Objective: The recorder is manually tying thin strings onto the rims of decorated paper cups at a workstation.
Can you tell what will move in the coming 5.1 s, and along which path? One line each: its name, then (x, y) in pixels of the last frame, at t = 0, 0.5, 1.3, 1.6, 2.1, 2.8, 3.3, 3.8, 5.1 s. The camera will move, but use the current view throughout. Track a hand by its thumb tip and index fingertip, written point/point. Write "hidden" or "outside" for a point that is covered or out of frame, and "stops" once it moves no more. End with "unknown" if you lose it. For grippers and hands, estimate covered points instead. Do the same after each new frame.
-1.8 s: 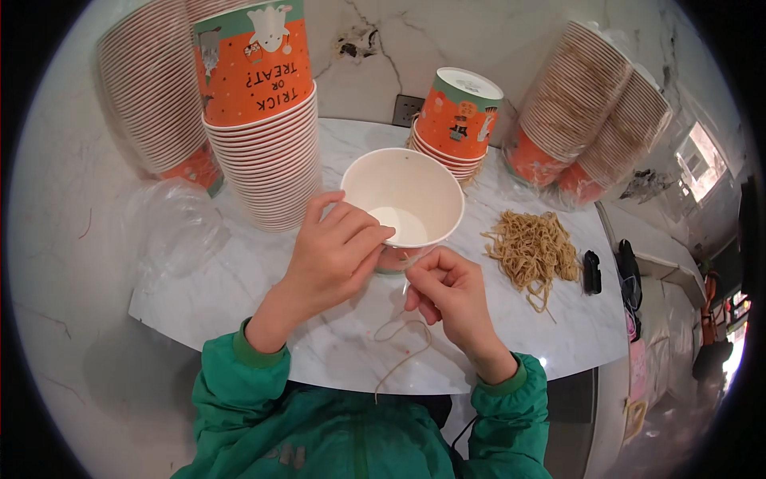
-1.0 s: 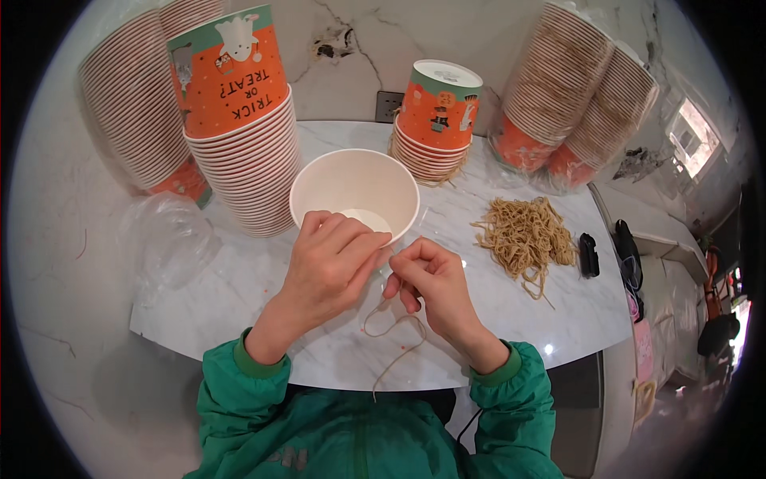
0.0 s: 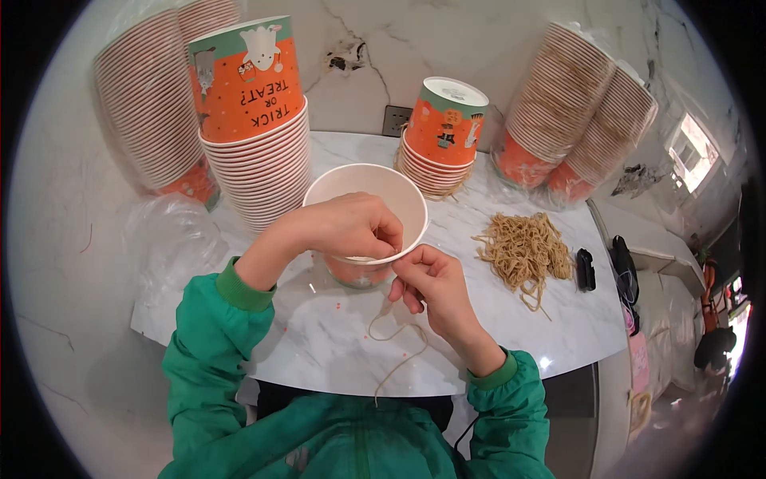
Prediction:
piece of thin tan twine: (400, 328) (400, 327) (408, 318) (385, 309) (390, 329) (383, 320) (366, 312) (371, 316) (359, 318)
left hand: (388, 253)/(391, 254) (387, 249)/(392, 256) (381, 232)/(378, 232) (352, 286)/(354, 282) (365, 292)/(368, 275) (389, 276)/(383, 271) (365, 260)/(363, 259) (373, 265)/(373, 263) (355, 259)/(356, 252)
right hand: (398, 260)/(396, 267) (400, 258)/(398, 265) (400, 262)/(390, 269) (377, 293)/(364, 288) (382, 291)/(376, 288) (391, 282)/(391, 281) (402, 274)/(400, 264) (387, 273)/(384, 264) (373, 258)/(370, 252)

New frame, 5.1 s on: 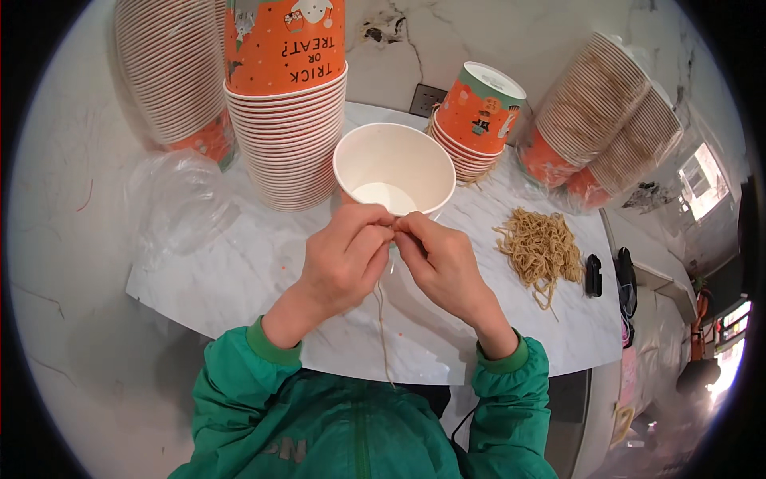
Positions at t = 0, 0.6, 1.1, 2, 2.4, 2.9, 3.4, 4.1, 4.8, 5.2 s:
piece of thin tan twine: (381, 299) (384, 294) (386, 295) (382, 304) (383, 305) (390, 310) (395, 311) (401, 310) (393, 303) (396, 306)
left hand: (382, 237)/(387, 230) (388, 242)/(387, 227) (388, 245)/(387, 225) (397, 257)/(402, 248) (397, 261)/(403, 251) (397, 251)/(405, 246) (406, 245)/(407, 243) (402, 240)/(404, 240) (393, 228)/(397, 232) (398, 250)/(400, 258)
right hand: (401, 238)/(399, 231) (412, 254)/(413, 243) (405, 260)/(407, 247) (424, 262)/(411, 260) (419, 262)/(408, 260) (418, 265)/(408, 269) (415, 265)/(408, 269) (414, 260)/(407, 264) (400, 274)/(398, 279) (409, 276)/(405, 277)

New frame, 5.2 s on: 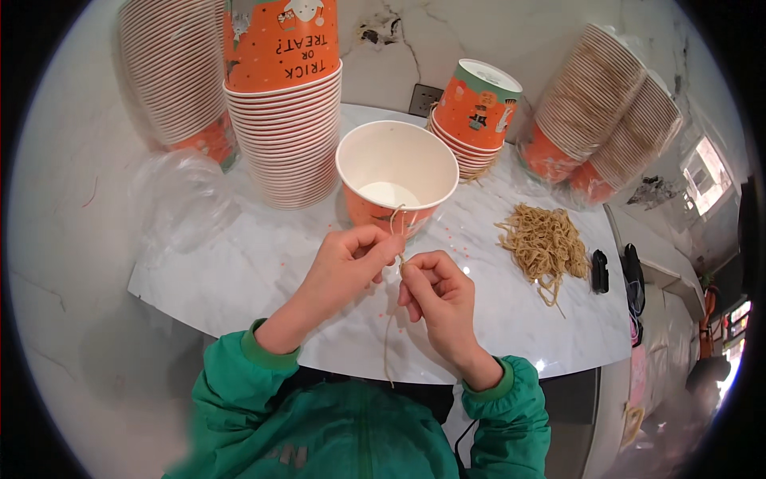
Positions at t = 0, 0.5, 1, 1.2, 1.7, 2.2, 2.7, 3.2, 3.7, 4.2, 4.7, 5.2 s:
orange Halloween paper cup: (395, 177) (395, 177) (395, 177) (395, 177) (394, 172) (399, 190) (382, 217) (399, 197) (403, 189) stops
piece of thin tan twine: (395, 299) (391, 296) (409, 305) (412, 299) (395, 288) (432, 194) (413, 183) (445, 191) (454, 197) (471, 192) (462, 190) (464, 189)
left hand: (395, 242)/(398, 251) (383, 234)/(381, 234) (406, 275)/(422, 260) (401, 276)/(420, 259) (382, 216)/(405, 197) (360, 211)/(359, 199) (322, 167)/(317, 160) (380, 246)/(386, 227) (432, 291)/(436, 257) (392, 266)/(393, 267) (402, 274)/(409, 267) (393, 264)/(398, 260)
right hand: (407, 269)/(404, 270) (402, 277)/(400, 267) (426, 280)/(443, 265) (425, 288)/(440, 275) (408, 347)/(402, 349) (504, 199)/(497, 176) (456, 233)/(456, 228) (451, 237)/(448, 233) (478, 236)/(463, 254) (491, 211)/(475, 222) (416, 286)/(414, 245) (424, 275)/(423, 251)

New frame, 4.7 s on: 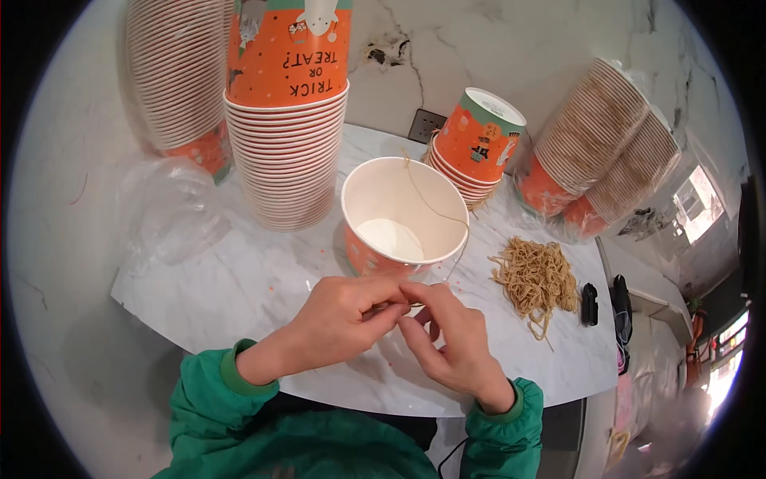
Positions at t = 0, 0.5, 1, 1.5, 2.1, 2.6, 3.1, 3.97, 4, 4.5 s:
piece of thin tan twine: (464, 226) (466, 225) (463, 224) (456, 211) (448, 208) (456, 212) (450, 211) (417, 229) stops
left hand: (397, 309)/(404, 302) (388, 299)/(394, 294) (382, 293)/(387, 285) (381, 262)/(394, 246) (387, 272)/(403, 255) (403, 242)/(417, 234) (401, 265)/(399, 270) (361, 293)/(359, 293) (362, 292)/(362, 292) (381, 305)/(390, 299)
right hand: (411, 321)/(412, 281) (419, 310)/(420, 287) (417, 307)/(422, 297) (419, 290)/(427, 292) (423, 278)/(427, 284) (423, 277)/(424, 281) (415, 277)/(415, 280) (382, 302)/(378, 293) (381, 303)/(376, 293) (390, 298)/(384, 287)

